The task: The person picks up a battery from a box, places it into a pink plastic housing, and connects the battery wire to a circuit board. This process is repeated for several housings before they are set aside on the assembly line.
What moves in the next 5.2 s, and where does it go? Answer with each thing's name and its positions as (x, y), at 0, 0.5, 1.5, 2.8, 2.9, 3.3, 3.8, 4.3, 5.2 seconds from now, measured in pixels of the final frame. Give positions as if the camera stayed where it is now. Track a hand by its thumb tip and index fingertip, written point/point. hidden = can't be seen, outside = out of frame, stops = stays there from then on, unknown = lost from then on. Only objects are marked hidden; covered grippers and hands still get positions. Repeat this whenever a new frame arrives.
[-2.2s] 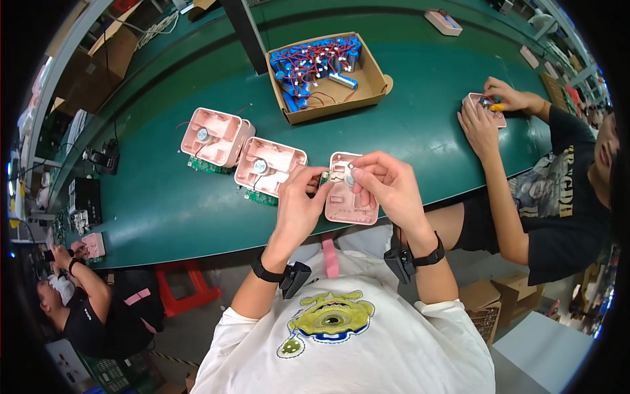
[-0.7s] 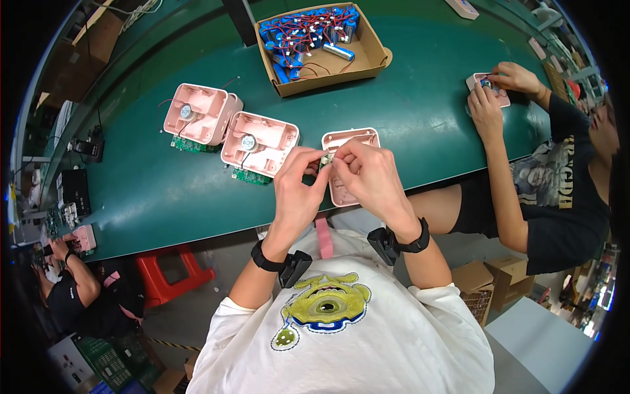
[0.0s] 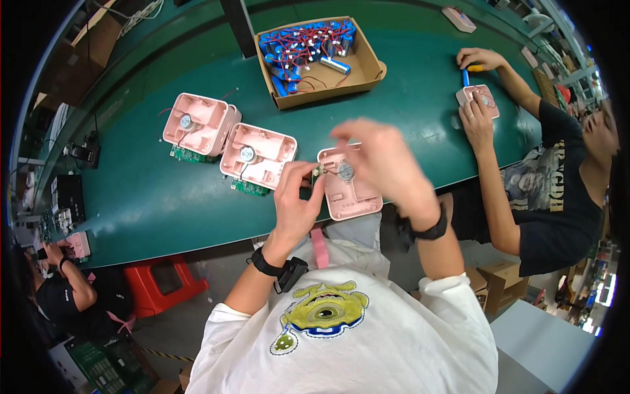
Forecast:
blue cylindrical battery with wire: hidden hidden (347, 79) (345, 148) (346, 148) (344, 150) (346, 157) stops
right hand: (341, 143)/(339, 134) (319, 77)/(318, 71) (372, 34)/(359, 33) (337, 168)/(337, 166) (337, 170)/(337, 169) (335, 172)/(337, 174) (333, 176)/(334, 186) (331, 179)/(333, 186) (362, 190)/(378, 151)

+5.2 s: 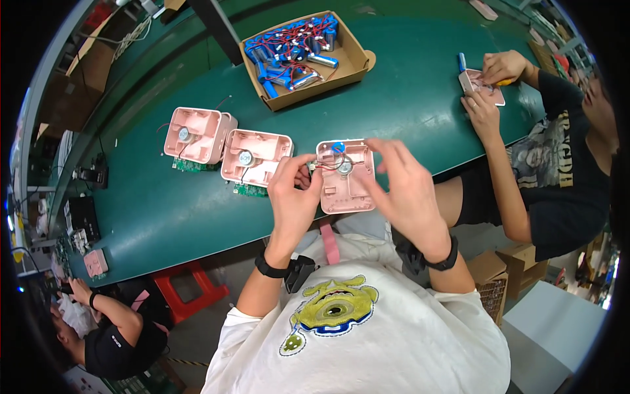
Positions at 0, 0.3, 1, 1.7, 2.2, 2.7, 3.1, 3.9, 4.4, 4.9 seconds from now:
pink plastic housing with speaker: (345, 176) (346, 173) (351, 163) (363, 160) (365, 154) (425, 96) stops
pink plastic housing with speaker: (256, 158) (256, 158) (256, 158) (256, 158) (256, 158) (256, 158) (271, 155) (299, 162) (299, 162) (307, 157)
blue cylindrical battery with wire: (338, 149) (342, 145) (340, 143) (337, 147) (341, 145) (420, 78) stops
small green circuit board: (310, 168) (313, 160) (347, 183) (342, 179) (352, 179) hidden hidden hidden hidden hidden
small green circuit board: (250, 190) (250, 190) (250, 190) (250, 190) (250, 190) (250, 190) (255, 184) (287, 186) (287, 186) (284, 176)
left hand: (317, 171)/(311, 158) (321, 162)/(315, 154) (337, 179)/(334, 169) (330, 181)/(338, 171) (331, 185)/(334, 168) (243, 191)/(228, 182) (264, 176)/(239, 165) (218, 156)/(212, 151) (222, 155)/(217, 149) (298, 177)/(280, 167)
right hand: (360, 181)/(372, 140) (333, 213)/(363, 150) (344, 197)/(354, 163) (347, 186)/(349, 175) (359, 185)/(375, 151) (420, 112)/(441, 89) (315, 157)/(313, 144) (258, 147)/(259, 138) (273, 126)/(272, 129) (302, 123)/(295, 126)

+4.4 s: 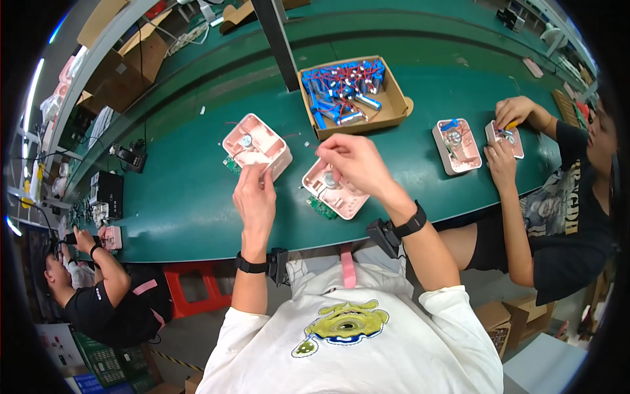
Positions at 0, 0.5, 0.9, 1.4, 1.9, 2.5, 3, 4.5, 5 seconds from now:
pink plastic housing with speaker: (337, 188) (345, 184) (363, 191) (369, 192) stops
blue cylindrical battery with wire: hidden hidden hidden hidden hidden hidden hidden (393, 148) (370, 161)
small green circuit board: (322, 208) (320, 199) (332, 189) (337, 185) (341, 189) (334, 186) (337, 190) (337, 186) (342, 184)
left hand: (269, 169)/(265, 163) (332, 202)/(317, 191) (341, 192)/(331, 185) (340, 189)/(336, 180) (343, 198)/(340, 182) (338, 193)/(334, 177) (341, 194)/(337, 185) (342, 189)/(339, 181) (346, 187)/(342, 179)
right hand: (321, 152)/(319, 155) (348, 154)/(341, 156) (361, 166)/(356, 171) (350, 185)/(350, 186) (352, 185)/(354, 186) (354, 169)/(356, 167) (358, 112)/(364, 109) (397, 102)/(387, 97) (375, 130)/(369, 126)

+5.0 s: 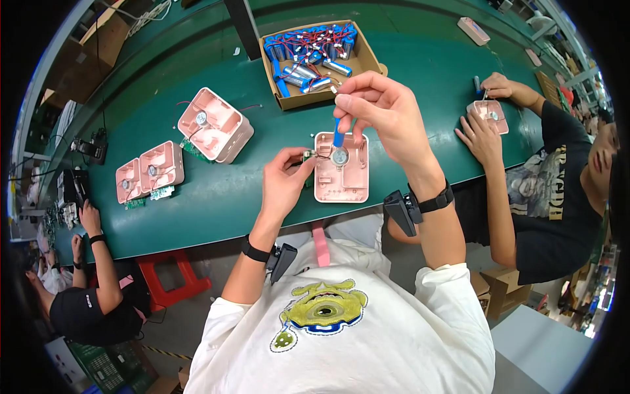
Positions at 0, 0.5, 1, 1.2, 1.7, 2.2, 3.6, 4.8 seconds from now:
blue cylindrical battery with wire: (339, 132) (336, 131) (340, 135) (344, 135) (348, 139) (347, 142) (352, 139) (330, 155)
small green circuit board: (308, 158) (309, 157) (311, 161) (311, 160) (310, 157) (314, 158) (314, 157) (341, 188)
left hand: (313, 160)/(309, 152) (314, 161)/(310, 153) (315, 162)/(314, 152) (315, 163)/(312, 153) (315, 162)/(312, 152) (317, 164)/(314, 151) (317, 162)/(315, 150) (334, 182)/(330, 173)
right hand: (344, 96)/(337, 92) (341, 97)/(336, 95) (343, 106)/(340, 106) (345, 106)/(342, 109) (326, 158)/(328, 159) (327, 156)/(328, 159) (329, 157)/(328, 151) (339, 200)/(364, 150)

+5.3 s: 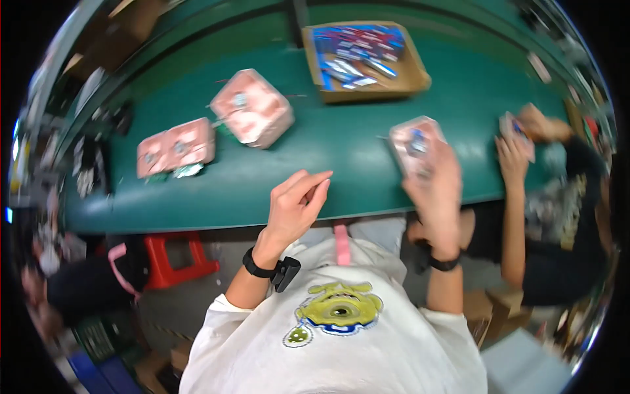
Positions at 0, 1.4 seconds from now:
pink plastic housing with speaker: (419, 150) (530, 142)
pink plastic housing with speaker: (248, 105) (348, 190)
blue cylindrical battery with wire: (417, 141) (532, 134)
left hand: (322, 180)/(325, 168) (334, 143)/(331, 140)
right hand: (414, 177)/(437, 139) (351, 150)/(358, 135)

